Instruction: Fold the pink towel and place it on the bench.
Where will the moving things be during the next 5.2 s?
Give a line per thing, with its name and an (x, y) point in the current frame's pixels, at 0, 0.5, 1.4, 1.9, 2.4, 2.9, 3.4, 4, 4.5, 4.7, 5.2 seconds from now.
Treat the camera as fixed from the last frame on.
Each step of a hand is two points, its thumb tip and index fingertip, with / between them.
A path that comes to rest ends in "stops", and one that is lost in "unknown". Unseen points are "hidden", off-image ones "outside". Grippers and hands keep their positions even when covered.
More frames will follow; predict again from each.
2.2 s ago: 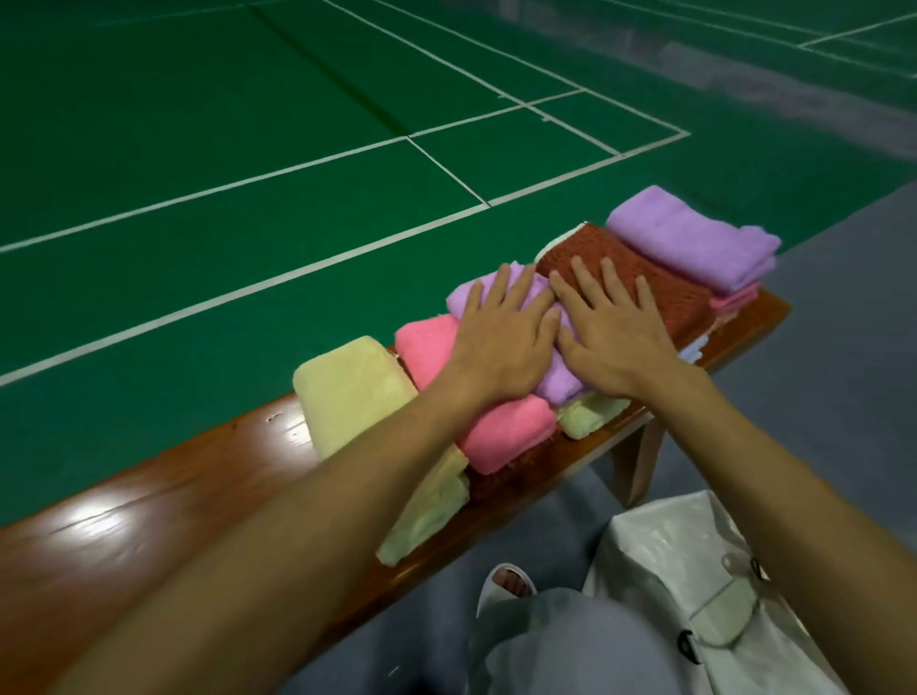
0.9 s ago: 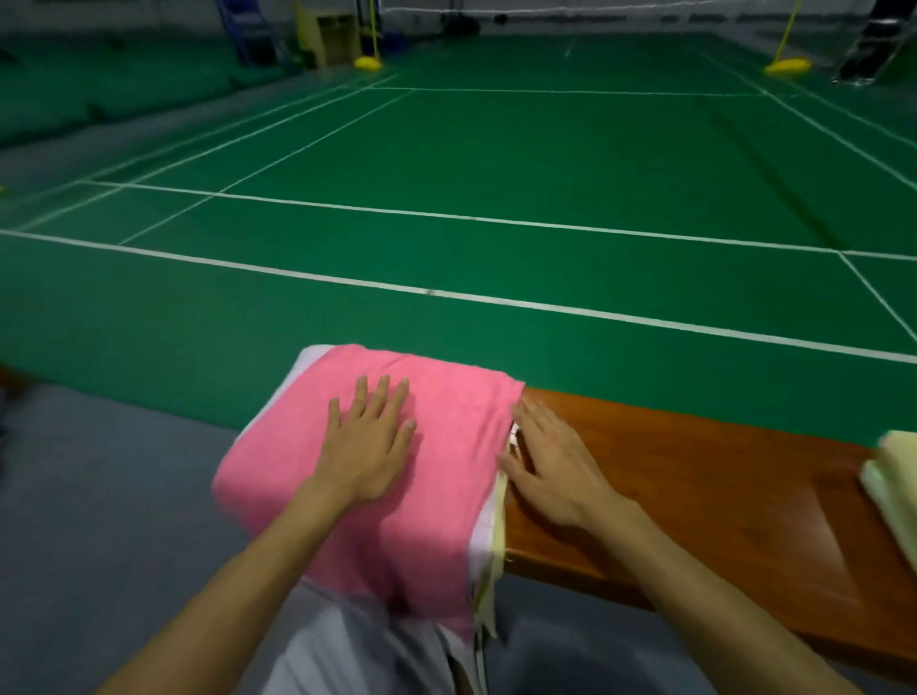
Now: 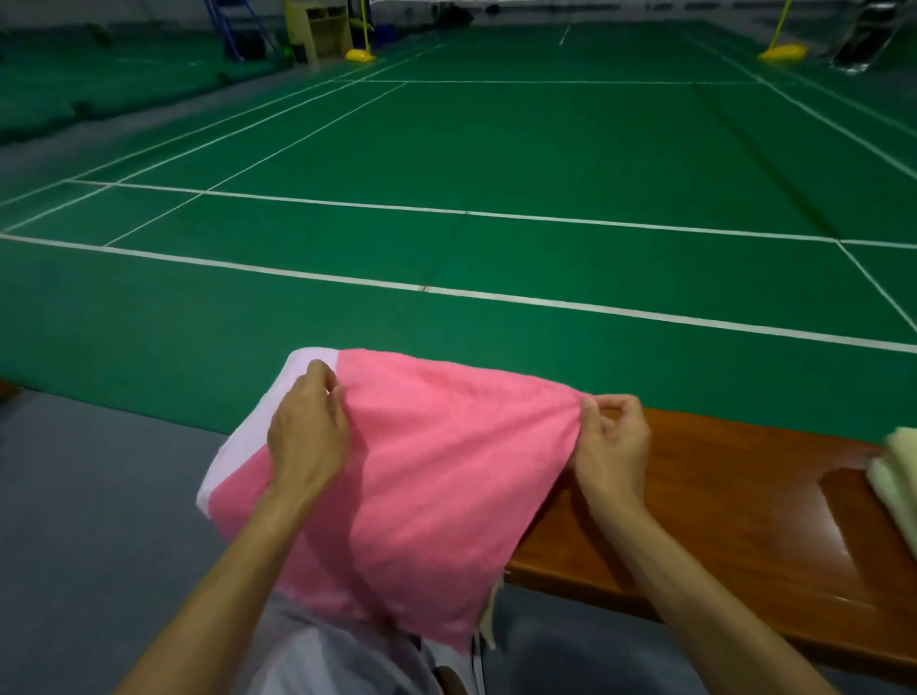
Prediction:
pink towel: (430, 473) (650, 530) (674, 528) (673, 523) (708, 535) (741, 533) (734, 523) (803, 343) (719, 510) (720, 521) (684, 512)
left hand: (330, 388)/(329, 393) (541, 440)/(524, 426) (592, 467)/(557, 411) (553, 465)/(531, 447) (583, 485)/(602, 454) (558, 431)/(557, 414) (550, 420)/(538, 438) (577, 288)/(571, 291) (540, 575)/(534, 570) (540, 586)/(532, 579) (657, 492)/(641, 441)
right hand: (587, 398)/(588, 405) (775, 447)/(782, 449) (735, 508)/(737, 453) (742, 499)/(824, 526) (791, 530)/(779, 484) (913, 515)/(881, 463) (902, 462)/(881, 468) outside (907, 636)/(892, 641) outside (665, 510)/(657, 453)

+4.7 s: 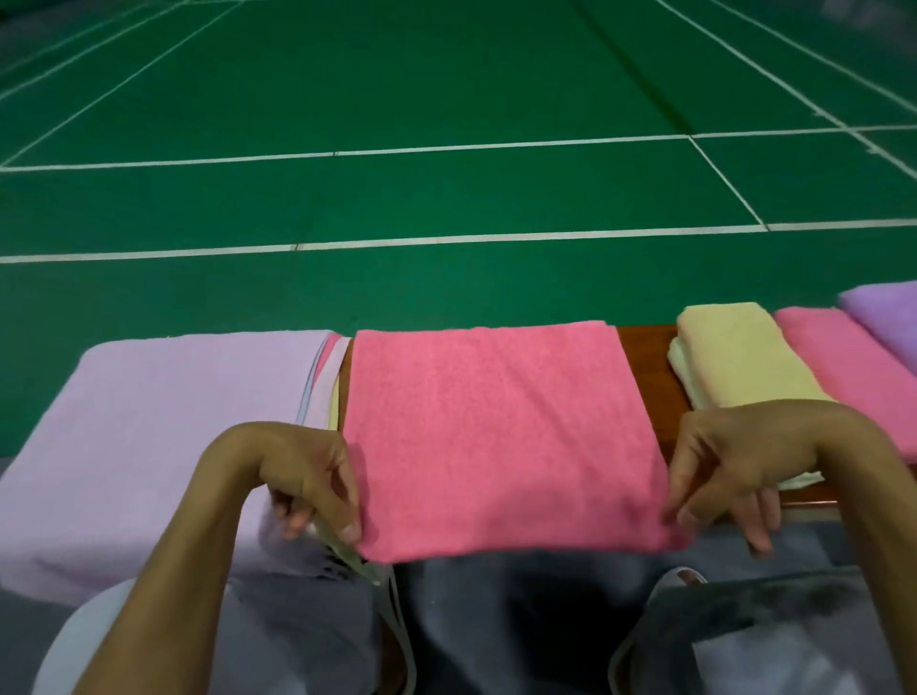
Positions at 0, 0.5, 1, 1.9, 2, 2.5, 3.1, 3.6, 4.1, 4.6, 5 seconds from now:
pink towel: (499, 437) (496, 430) (495, 433) (494, 431) (494, 424) (503, 407) (503, 362) (504, 415) (506, 415) (521, 425) (524, 424)
left hand: (353, 541)/(352, 535) (481, 415)/(472, 368) (403, 395)/(385, 354) (372, 389)/(374, 347) (362, 392)/(368, 350) (357, 371)/(353, 349) (329, 385)/(333, 382) (424, 377)/(408, 366) (483, 412)/(463, 361) (503, 434)/(475, 378) (531, 429)/(501, 372)
right hand: (684, 523)/(675, 530) (491, 430)/(487, 376) (582, 387)/(594, 347) (616, 383)/(605, 327) (633, 387)/(610, 339) (654, 381)/(642, 354) (676, 376)/(665, 368) (597, 387)/(603, 365) (537, 401)/(546, 353) (599, 404)/(653, 381) (621, 420)/(644, 425)

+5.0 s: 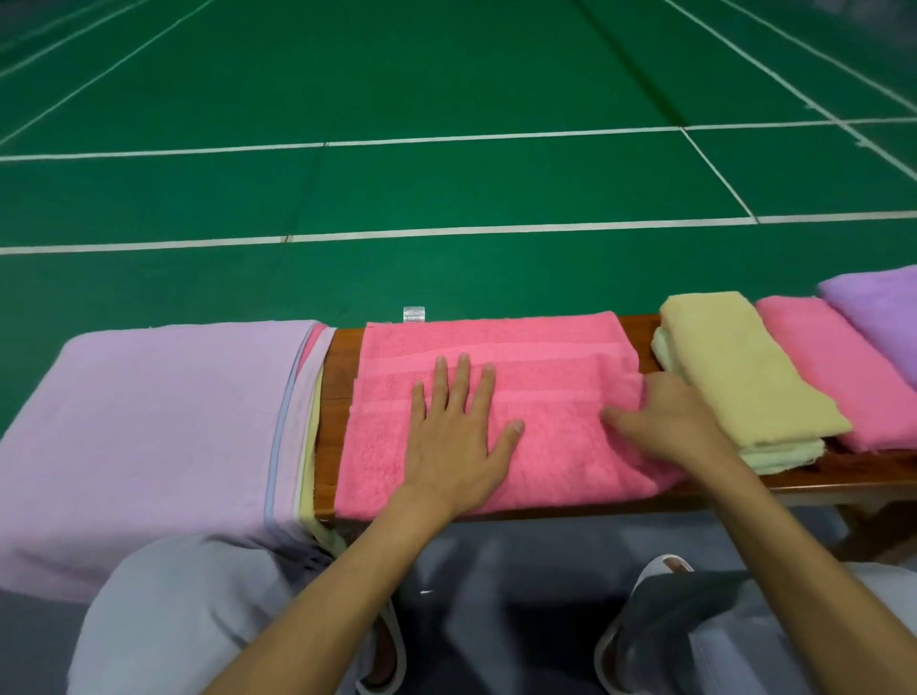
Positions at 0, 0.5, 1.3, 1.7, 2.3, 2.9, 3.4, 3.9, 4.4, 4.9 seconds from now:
pink towel: (509, 413) (521, 401) (461, 399) (447, 405) (440, 410) (442, 414) (460, 411) (459, 393) (464, 392) (467, 396)
left hand: (516, 417)/(486, 361) (522, 349)/(507, 326) (417, 338)/(431, 334) (380, 318)/(376, 323) (406, 402)/(394, 353) (400, 551)/(400, 405) (400, 418)/(414, 415) (403, 365)/(369, 358) (417, 379)/(402, 349) (436, 394)/(406, 378)
right hand: (605, 408)/(627, 413) (588, 390)/(600, 283) (408, 452)/(401, 368) (373, 487)/(365, 403) (469, 410)/(471, 353) (493, 532)/(482, 396) (522, 421)/(530, 435) (515, 344)/(538, 335) (519, 380)/(520, 341) (513, 380)/(535, 385)

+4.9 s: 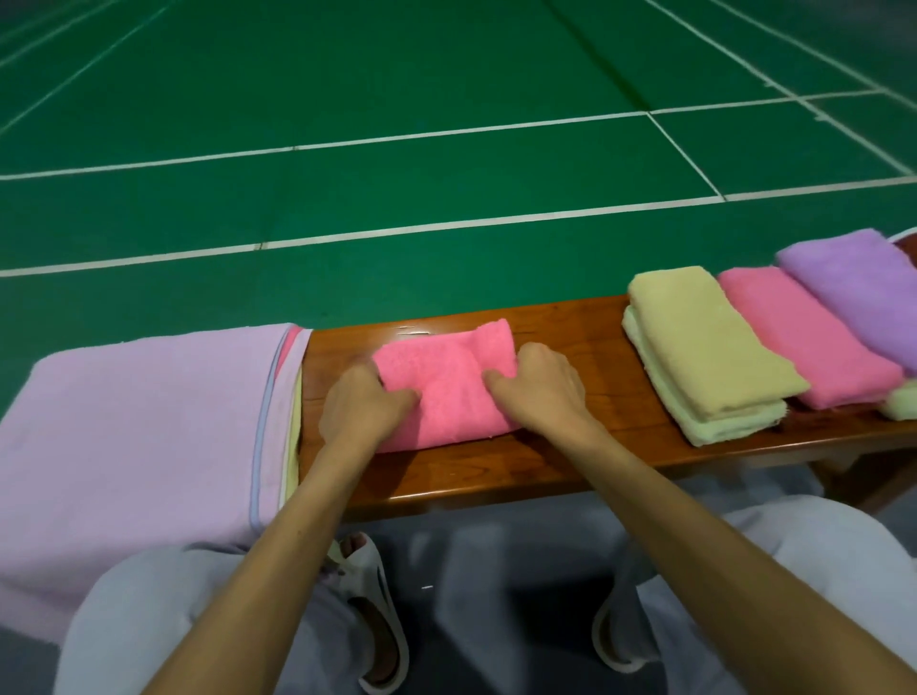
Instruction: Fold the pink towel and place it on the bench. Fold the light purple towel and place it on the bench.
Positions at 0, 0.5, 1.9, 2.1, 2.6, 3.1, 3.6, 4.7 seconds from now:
pink towel: (447, 387) (538, 362) outside (861, 294) (784, 316) (750, 334) (675, 340) (675, 340)
light purple towel: (129, 456) (129, 456) (129, 456) (129, 456) (129, 456) (129, 456) (129, 456) (147, 475)
left hand: (416, 387)/(386, 375) (477, 359)/(471, 356) (791, 188)/(778, 194) (746, 255)/(728, 264) (694, 277)/(684, 278) (711, 336)/(712, 279) (637, 265)/(615, 213) outside
right hand: (490, 367)/(512, 372) (556, 360)/(581, 313) (897, 258)/outside (803, 323)/(829, 310) (735, 363)/(762, 356) (723, 322)/(701, 292) (708, 242)/(701, 195) (242, 402)/(245, 410)

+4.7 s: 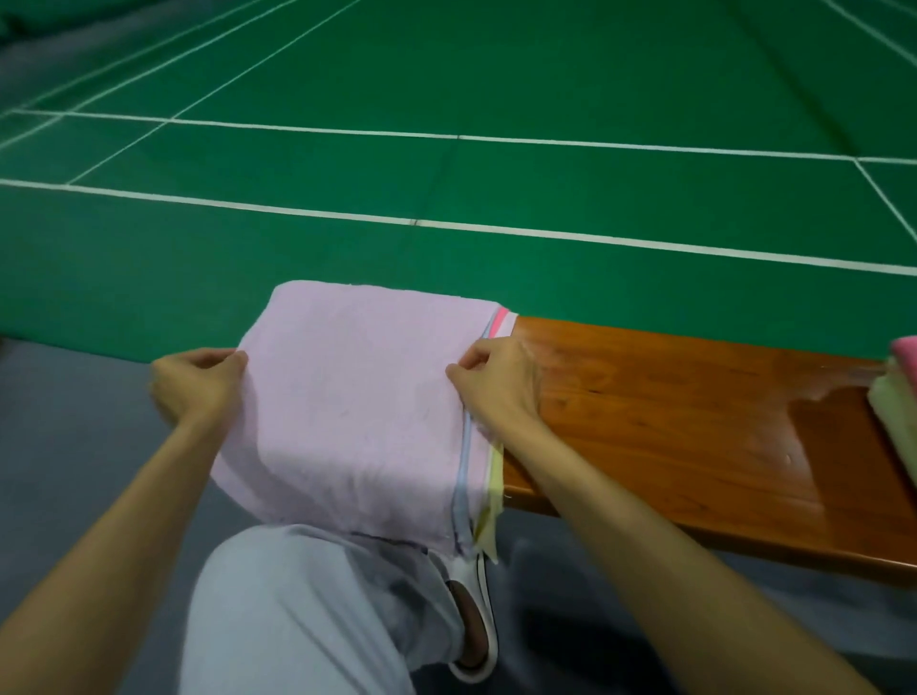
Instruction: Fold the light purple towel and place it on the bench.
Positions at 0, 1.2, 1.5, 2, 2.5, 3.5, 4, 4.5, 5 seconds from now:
light purple towel: (358, 408) (694, 440) (701, 456) (704, 449) (785, 450) (889, 195) (714, 434) (677, 430) (672, 434)
left hand: (242, 356)/(235, 354) (622, 413)/(581, 349) (598, 404)/(557, 342) (557, 376)/(547, 402) (583, 374)/(556, 342) (577, 199)/(549, 200) (530, 476)/(514, 475) (645, 412)/(632, 361) (599, 400)/(566, 345)
right hand: (453, 366)/(456, 375) (725, 421)/(737, 369) (787, 411)/(827, 376) (786, 445)/(817, 384) outside/(909, 367) outside (866, 551)/(870, 554) (675, 430)/(677, 374) (768, 416)/(799, 375)

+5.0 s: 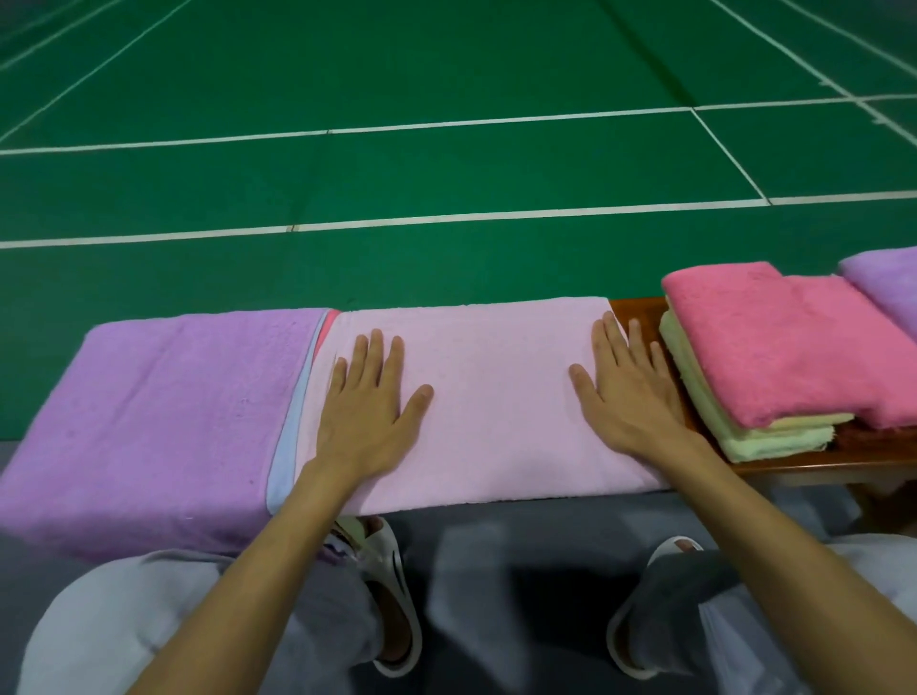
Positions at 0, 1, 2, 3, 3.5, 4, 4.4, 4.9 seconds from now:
light purple towel: (480, 404) (489, 374) (479, 389) (499, 387) (507, 384) (470, 381) (458, 378) (475, 381)
left hand: (422, 385)/(392, 336) (358, 353)/(353, 310) (444, 356)/(421, 334) (506, 396)/(486, 340) (486, 286)/(529, 312) (424, 376)/(443, 332) (467, 374)/(459, 326) (467, 395)/(449, 337)
right hand: (579, 366)/(604, 322) (629, 318)/(623, 263) (527, 348)/(537, 303) (588, 352)/(616, 356) (507, 327)/(524, 245) (536, 333)/(538, 284) (461, 388)/(454, 336) (509, 370)/(512, 318)

